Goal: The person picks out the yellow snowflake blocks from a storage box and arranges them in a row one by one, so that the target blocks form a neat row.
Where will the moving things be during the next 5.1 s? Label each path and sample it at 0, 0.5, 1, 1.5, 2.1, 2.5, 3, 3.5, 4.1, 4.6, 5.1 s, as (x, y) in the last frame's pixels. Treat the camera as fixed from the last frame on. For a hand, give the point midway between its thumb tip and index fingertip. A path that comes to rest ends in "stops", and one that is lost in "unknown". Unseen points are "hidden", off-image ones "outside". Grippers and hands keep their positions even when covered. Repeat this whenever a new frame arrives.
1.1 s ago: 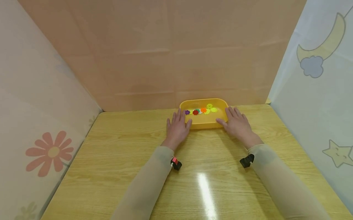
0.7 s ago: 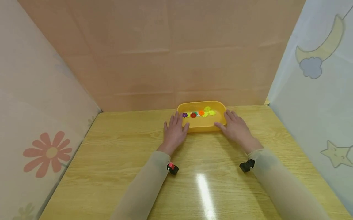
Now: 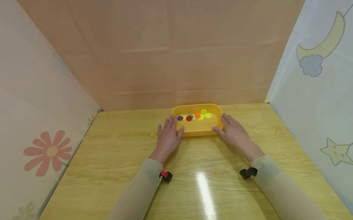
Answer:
yellow-orange plastic storage box: (197, 120) (195, 124) (192, 127) (190, 130) (187, 133) stops
yellow snowflake block: (201, 117) (199, 121) (197, 124) (194, 126) (191, 129) (191, 130) (191, 130) (191, 130) (189, 132) stops
left hand: (182, 122) (178, 126) (175, 128) (170, 127) (164, 124) stops

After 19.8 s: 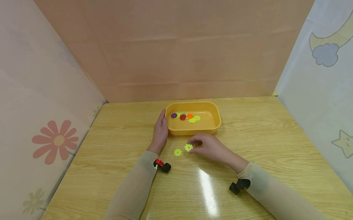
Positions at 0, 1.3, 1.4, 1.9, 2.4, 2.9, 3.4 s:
right hand: (191, 150) (188, 153) (188, 153) (189, 153) (188, 153) (193, 144) (198, 130)

